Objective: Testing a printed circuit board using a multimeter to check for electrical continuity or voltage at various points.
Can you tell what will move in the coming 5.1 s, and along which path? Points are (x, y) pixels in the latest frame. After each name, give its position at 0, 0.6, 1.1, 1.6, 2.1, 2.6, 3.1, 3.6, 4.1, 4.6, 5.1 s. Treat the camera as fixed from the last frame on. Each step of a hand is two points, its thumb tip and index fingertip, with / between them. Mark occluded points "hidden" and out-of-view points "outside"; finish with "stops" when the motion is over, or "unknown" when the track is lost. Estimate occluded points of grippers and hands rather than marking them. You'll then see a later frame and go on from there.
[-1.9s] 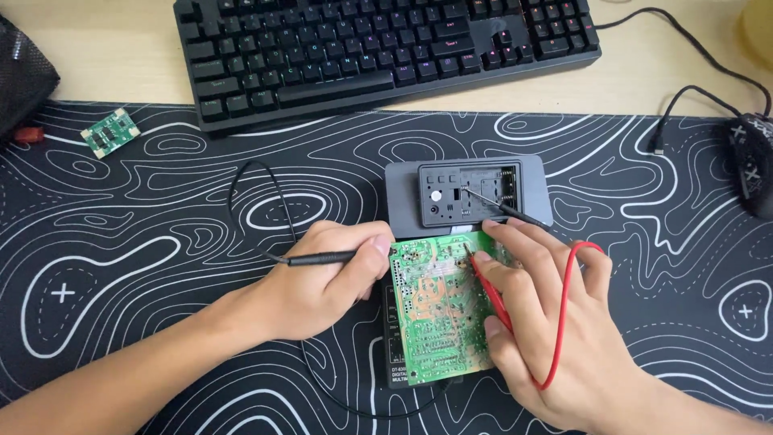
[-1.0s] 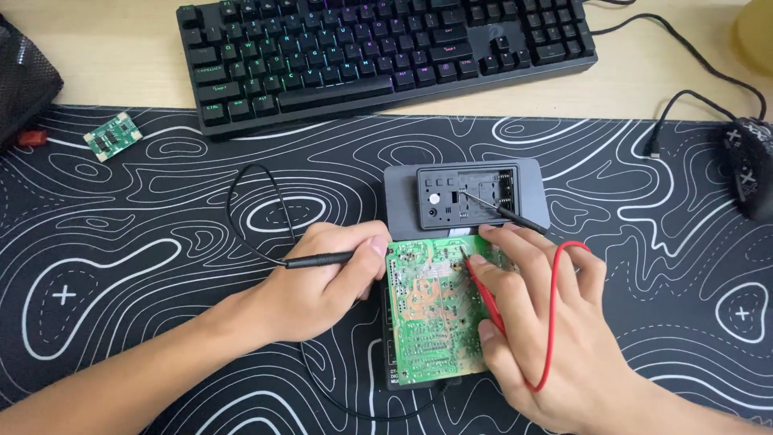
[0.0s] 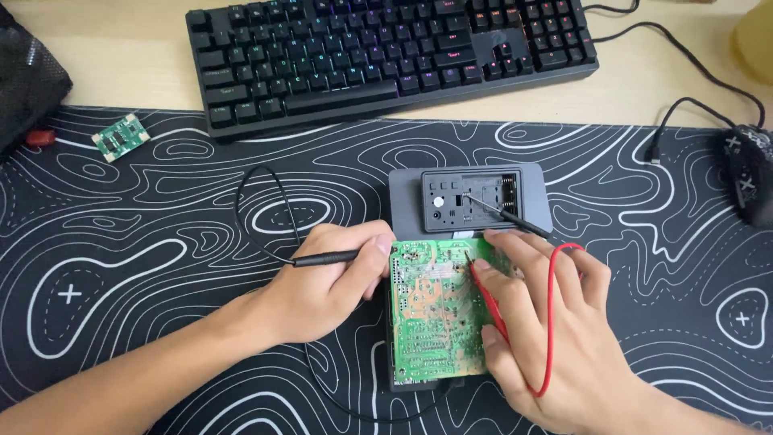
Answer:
red multimeter probe: (490, 303) (490, 304) (518, 312) (551, 293) (670, 302) (550, 308) (526, 302) (533, 305) (531, 312) (540, 344) (553, 332)
right hand: (492, 328)/(480, 276) (491, 332)/(482, 278) (510, 298)/(484, 264) (569, 307)/(541, 292) (647, 301)/(640, 306) (514, 292)/(522, 290) (499, 288)/(509, 283) (502, 294)/(502, 287) (502, 301)/(508, 304) (504, 329)/(509, 328) (532, 310)/(510, 303)

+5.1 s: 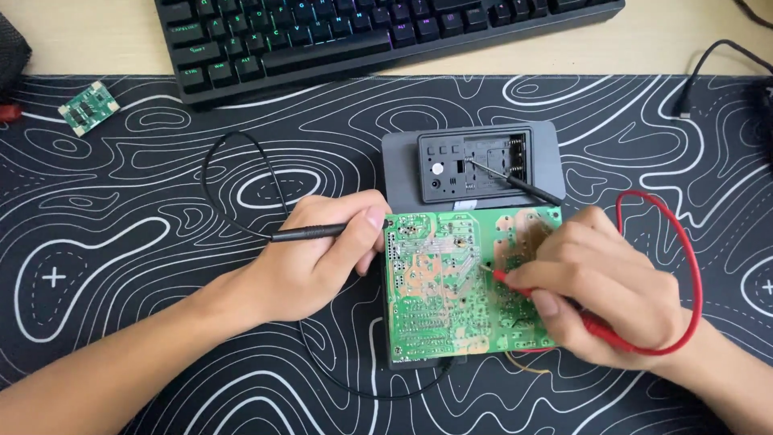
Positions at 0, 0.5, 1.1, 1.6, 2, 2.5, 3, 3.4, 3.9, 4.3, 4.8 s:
red multimeter probe: (562, 311) (561, 312) (558, 300) (559, 324) (560, 342) (546, 348) (538, 338) (536, 321) (522, 317) (525, 309) (526, 309)
right hand: (539, 287)/(515, 279) (545, 278)/(516, 288) (535, 271)/(507, 268) (545, 293)/(509, 295) (544, 315)/(507, 315) (517, 320)/(485, 320) (500, 340)/(490, 329) (498, 325)/(491, 306) (489, 319)/(477, 300) (494, 316)/(481, 295) (495, 311)/(485, 295)

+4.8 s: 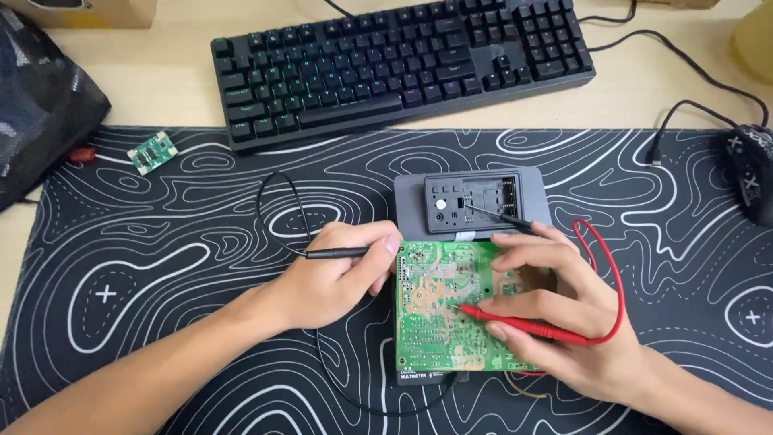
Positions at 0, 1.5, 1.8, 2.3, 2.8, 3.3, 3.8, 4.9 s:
red multimeter probe: (519, 324) (508, 337) (513, 340) (522, 345) (534, 339) (542, 334) (540, 321) (528, 316)
right hand: (492, 326)/(483, 312) (483, 343)/(467, 326) (486, 343)/(471, 331) (491, 348)/(487, 338) (503, 336)/(500, 334) (509, 328)/(508, 328) (511, 316)/(511, 314) (500, 312)/(501, 304)

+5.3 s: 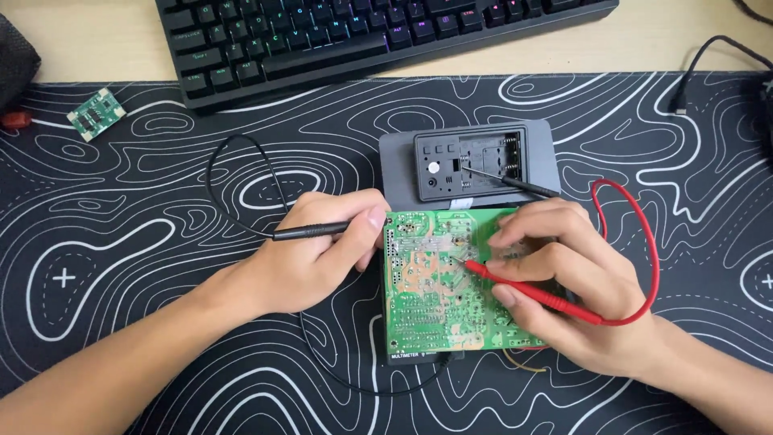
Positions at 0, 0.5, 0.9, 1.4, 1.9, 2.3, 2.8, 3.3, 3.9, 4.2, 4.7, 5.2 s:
red multimeter probe: (531, 292) (531, 294) (533, 300) (533, 297) (533, 295) (532, 299) (533, 292) (531, 297) (530, 297) (531, 299) (531, 298) (500, 266)
black multimeter probe: (324, 228) (323, 229) (324, 229) (325, 229) (324, 228) (326, 229) (326, 228) (325, 229) (325, 228) (326, 229) (325, 228) (324, 205)
large green circuit board: (473, 279) (473, 279) (474, 280) (475, 281) (475, 280) (476, 281) (475, 282) (475, 280) (476, 281) (476, 281) (475, 282) (453, 259)
left hand: (376, 214)/(372, 251) (377, 212)/(371, 250) (378, 212)/(372, 250) (377, 213)/(371, 251) (378, 213)/(374, 251) (378, 214)/(372, 250) (380, 214)/(370, 252) (380, 214)/(371, 252) (377, 213)/(371, 251) (378, 214)/(369, 251) (380, 215)/(371, 252) (370, 196)/(367, 233)
right hand: (498, 289)/(501, 281) (500, 292)/(503, 286) (502, 296)/(505, 292) (502, 294)/(503, 287) (501, 292)/(499, 281) (502, 296)/(502, 289) (503, 288)/(496, 275) (502, 296)/(498, 281) (504, 294)/(482, 269) (503, 295)/(482, 270) (505, 294)/(481, 266) (475, 263)/(455, 242)

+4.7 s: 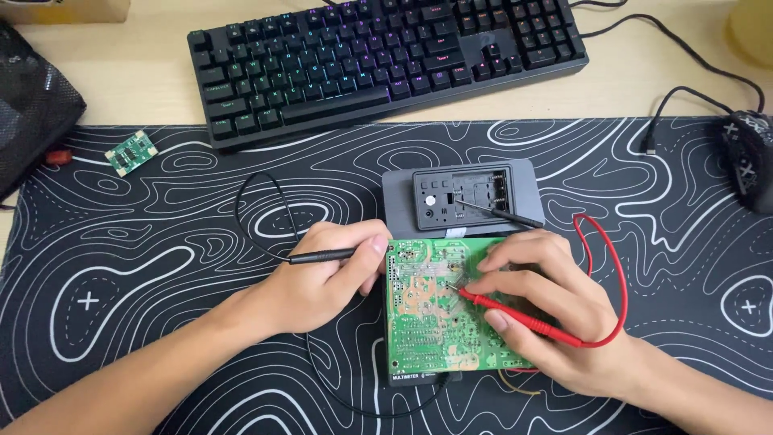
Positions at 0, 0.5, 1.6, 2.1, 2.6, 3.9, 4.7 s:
red multimeter probe: (518, 317) (490, 289) (464, 236) (520, 295) (522, 306) (554, 292) (538, 281)
black multimeter probe: (332, 254) (331, 234) (322, 193) (326, 247) (330, 254) stops
large green circuit board: (467, 303) (449, 283) (428, 237) (462, 294) (465, 309) (472, 305) (470, 304)
left hand: (381, 241)/(373, 276) (372, 226)/(369, 260) (358, 184)/(362, 218) (370, 231)/(366, 271) (375, 241)/(366, 282) (377, 241)/(368, 275) (376, 238)/(367, 275)
right hand: (494, 313)/(473, 289) (468, 286)/(450, 267) (441, 234)/(430, 223) (495, 298)/(473, 280) (498, 306)/(470, 285) (522, 286)/(502, 270) (510, 279)/(492, 254)

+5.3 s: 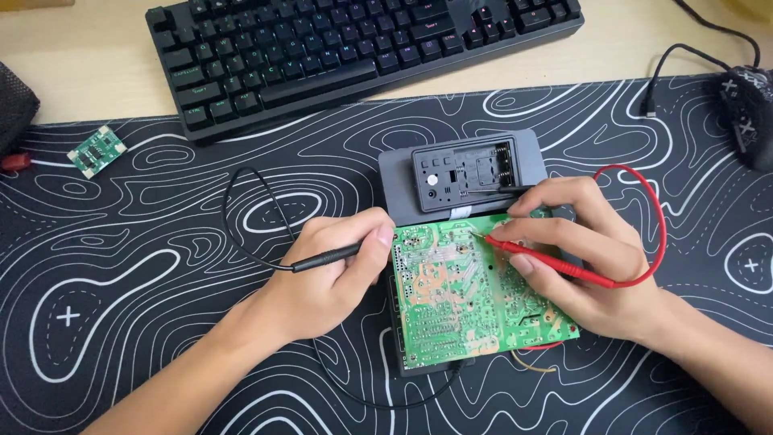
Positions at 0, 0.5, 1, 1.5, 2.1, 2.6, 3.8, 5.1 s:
red multimeter probe: (547, 261) (535, 278) (519, 290) (515, 294) (513, 294) (512, 293) (514, 294) (523, 278)
right hand: (519, 254)/(499, 234) (511, 274)/(492, 248) (505, 297)/(490, 249) (488, 323)/(489, 250) (487, 322)/(485, 248) (483, 322)/(479, 241) (488, 323)/(478, 243) (519, 288)/(482, 238)

